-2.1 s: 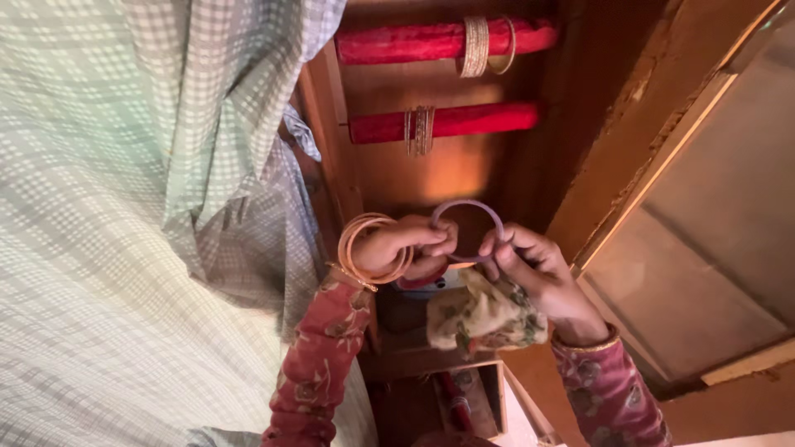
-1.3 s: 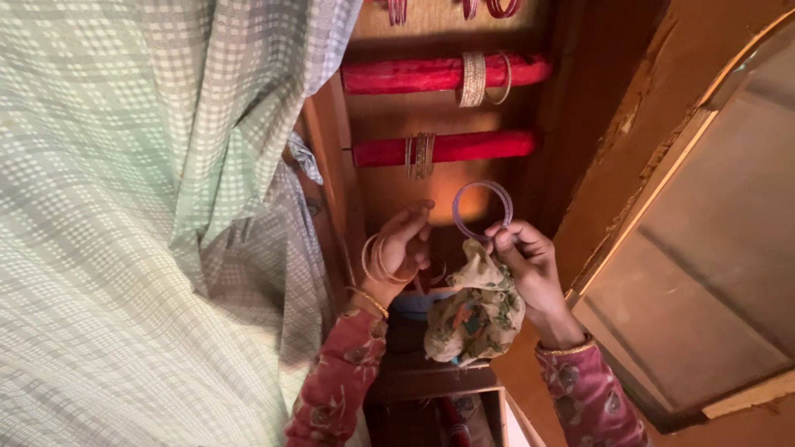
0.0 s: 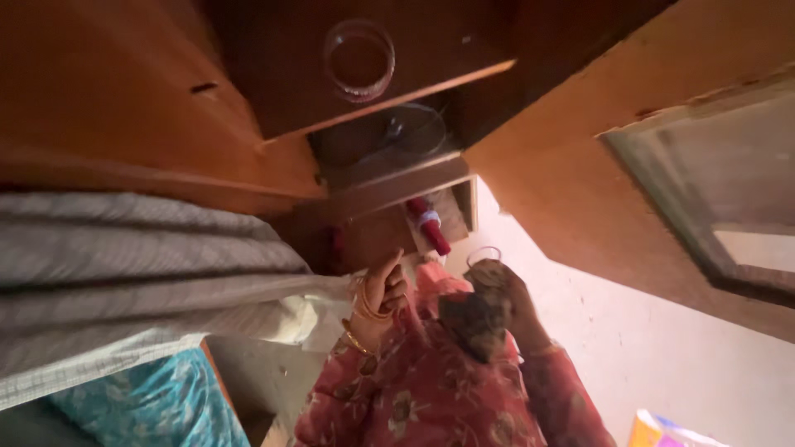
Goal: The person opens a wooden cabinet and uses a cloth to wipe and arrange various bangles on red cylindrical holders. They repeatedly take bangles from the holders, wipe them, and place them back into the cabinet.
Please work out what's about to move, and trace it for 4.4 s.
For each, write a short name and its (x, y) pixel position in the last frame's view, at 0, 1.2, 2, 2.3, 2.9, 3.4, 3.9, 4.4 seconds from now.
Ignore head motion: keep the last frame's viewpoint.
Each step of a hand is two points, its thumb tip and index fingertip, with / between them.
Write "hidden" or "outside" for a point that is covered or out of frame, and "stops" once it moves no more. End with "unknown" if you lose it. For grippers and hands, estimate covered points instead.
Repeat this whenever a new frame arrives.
floral cloth: (476, 317) (431, 293) (438, 288) (450, 272) (452, 274) (454, 285) (464, 305) (499, 316)
purple bangles: (484, 260) (449, 267) (456, 254) (445, 231) (445, 234) (437, 247) (449, 272) (473, 291)
orange bangles: (373, 304) (397, 289) (388, 305) (383, 310) (380, 315) (381, 265) (378, 266) (375, 281)
slim red bangle rod: (429, 226) (429, 226) (429, 226) (429, 226) (455, 219) (452, 227) (454, 241) (471, 266)
left hand: (393, 257)/(385, 272) (416, 260)/(422, 269) (406, 281)/(407, 284) (402, 283)/(399, 294) (397, 287)/(395, 298) (396, 237)/(391, 244) (394, 234)/(395, 242) (401, 247)/(402, 251)
right hand: (499, 279)/(490, 273) (448, 259)/(452, 257) (452, 257)/(462, 248) (451, 259)/(462, 247) (443, 267)/(455, 254) (450, 273)/(456, 258) (454, 298)/(460, 286) (491, 320)/(500, 298)

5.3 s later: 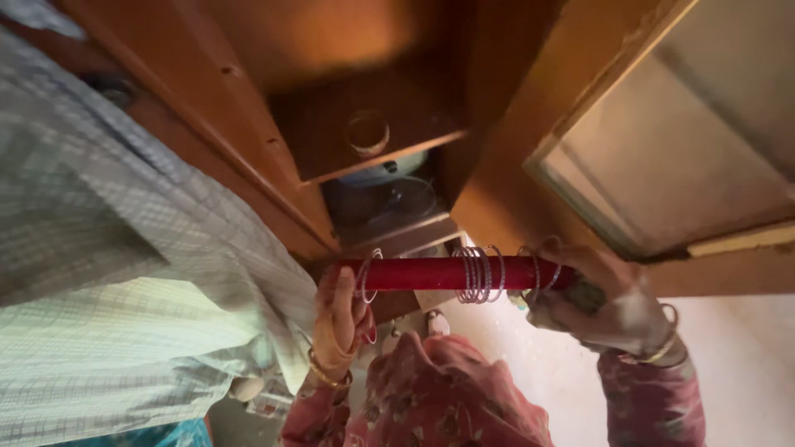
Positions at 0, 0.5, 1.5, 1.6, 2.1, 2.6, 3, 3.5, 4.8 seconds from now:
floral cloth: (565, 296) (474, 263) (444, 190) (445, 181) (444, 159) (433, 156) (429, 154) (430, 152) (447, 304)
purple bangles: (487, 274) (484, 187) (463, 79) (460, 71) (455, 28) (443, 18) (437, 16) (445, 26) (433, 46)
orange bangles: (333, 341) (299, 318) (349, 231) (346, 224) (338, 184) (329, 171) (329, 170) (323, 167) (373, 236)
dark red bangles: (369, 327) (342, 304) hidden hidden hidden hidden hidden (359, 175) (422, 237)
slim red bangle rod: (453, 273) (435, 201) (414, 108) (413, 102) (402, 49) (389, 41) (383, 43) (407, 41) hidden
left hand: (346, 272)/(362, 270) (294, 247)/(299, 217) (331, 151)/(327, 180) (326, 149)/(330, 166) (307, 101)/(312, 109) (296, 84)/(308, 86) (292, 82)/(312, 95) (291, 86)/(314, 79) (368, 133)/(373, 122)
right hand: (542, 301)/(546, 255) (553, 178)/(542, 161) (524, 60)/(491, 84) (522, 49)/(487, 70) (516, 13)/(489, 47) (507, 6)/(479, 42) (497, 10)/(471, 22) (494, 19)/(469, 31) (429, 255)/(426, 241)

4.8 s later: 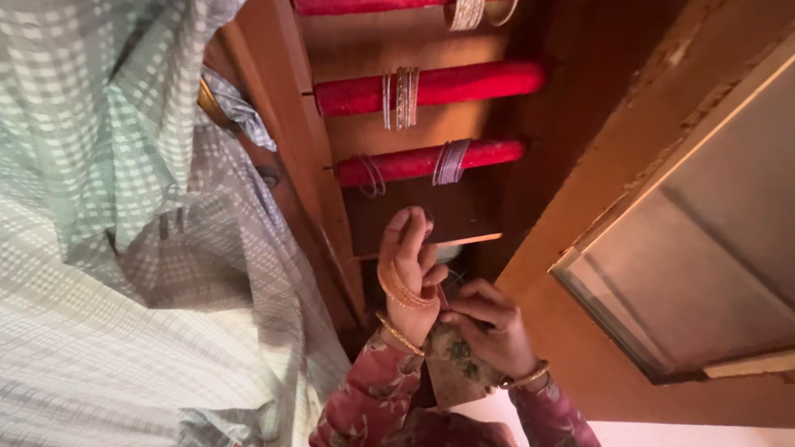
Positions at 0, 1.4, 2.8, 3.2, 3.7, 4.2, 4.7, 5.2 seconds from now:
floral cloth: (457, 360) (488, 170) (498, 98) (500, 88) (511, 85) (505, 88) (487, 130) (482, 201)
orange bangles: (406, 286) outside outside outside outside outside outside outside
dark red bangles: (441, 296) outside outside outside outside outside outside outside
left hand: (412, 214)/(416, 211) outside outside outside outside outside outside outside
right hand: (445, 317)/(444, 304) (535, 42)/(534, 36) outside outside outside outside outside (479, 99)/(478, 90)

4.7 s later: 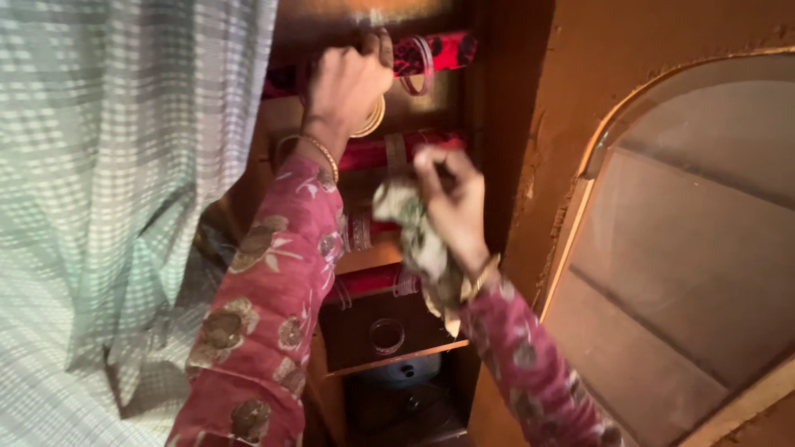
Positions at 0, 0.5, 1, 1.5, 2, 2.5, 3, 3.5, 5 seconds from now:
floral cloth: (422, 248) (422, 306) (434, 329) (436, 397) (440, 421) (465, 446) (461, 445) (466, 434) (438, 355)
orange bangles: (366, 115) (360, 109) (373, 124) (432, 315) (450, 332) (454, 349) (440, 354) (443, 350) (467, 252)
left hand: (361, 70)/(376, 28) (347, 65)/(365, 24) (367, 79)/(382, 42) (463, 284)/(467, 256) (473, 303)/(470, 278) (467, 339)/(454, 295) (452, 350)/(440, 302) (451, 348)/(437, 302) (446, 192)/(440, 155)
right hand: (420, 160)/(419, 154) (408, 228)/(407, 221) (434, 252)/(430, 242) (418, 352)/(434, 316) (429, 366)/(432, 349) (460, 376)/(452, 367) (447, 389)/(435, 371) (448, 379)/(440, 368) (453, 280)/(448, 271)

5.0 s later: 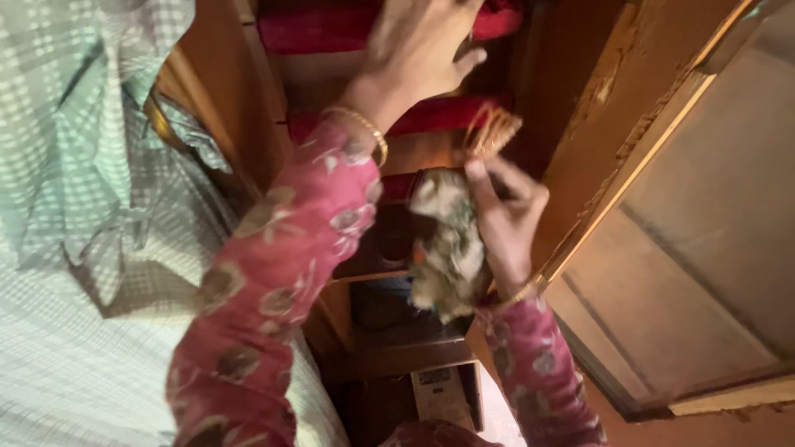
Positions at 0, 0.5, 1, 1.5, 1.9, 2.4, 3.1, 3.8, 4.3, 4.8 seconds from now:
floral cloth: (447, 246) (448, 209) (455, 169) (450, 156) (457, 153) (459, 153) (439, 164) (437, 179) (466, 281) (459, 337)
orange bangles: (492, 132) (499, 83) (523, 36) (537, 22) (541, 35) (545, 22) (458, 15) (446, 28) stops
thick red bangle rod: (379, 25) (378, 31) (384, 23) (398, 25) (402, 26) (404, 26) (398, 17) (390, 13) (365, 34) hidden
left hand: (474, 53)/outside (414, 58)/outside (401, 40)/outside (415, 54)/(414, 7) (420, 54)/(417, 8) (419, 56)/(417, 5) (408, 48)/outside (410, 42)/outside (396, 57)/(397, 38) (420, 164)/(409, 142)
right hand: (472, 165)/(467, 154) (473, 115)/(468, 102) (491, 70)/(489, 55) (498, 49)/(500, 39) (501, 69)/(509, 54) (510, 59)/(508, 53) (448, 48)/(444, 43) (446, 83)/(456, 69) (488, 222)/(487, 213) (482, 268)/(481, 271)

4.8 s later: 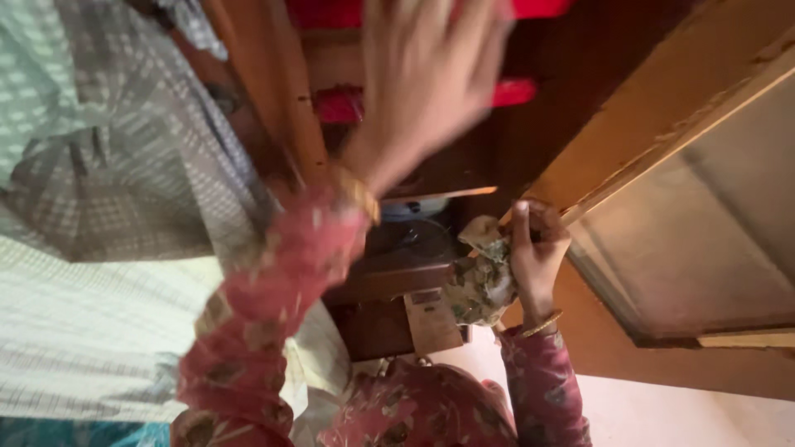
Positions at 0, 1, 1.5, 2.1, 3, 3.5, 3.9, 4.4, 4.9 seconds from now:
floral cloth: (482, 276) (472, 312) (471, 312) (498, 319) (510, 304) (504, 298) (504, 288) (516, 282) (510, 284)
gold and pink beaded bangles: (426, 173) (407, 165) (417, 173) (509, 246) (494, 220) (517, 187) (532, 186) (542, 183) (534, 175)
left hand: (489, 67)/(483, 30) (401, 192)/(406, 177) (409, 194)/(413, 187) (478, 249)/(484, 241) (506, 200)/(513, 196) (526, 164)/(528, 155) (520, 165)/(538, 140) (533, 153)/(525, 134) (523, 11)/outside
right hand: (521, 204)/(516, 207) (501, 249)/(497, 252) (503, 249)/(498, 248) (554, 243)/(497, 234) (515, 243)/(501, 236) (537, 217)/(509, 206) (539, 203)/(516, 205) (543, 198)/(525, 197) (536, 201)/(516, 200)

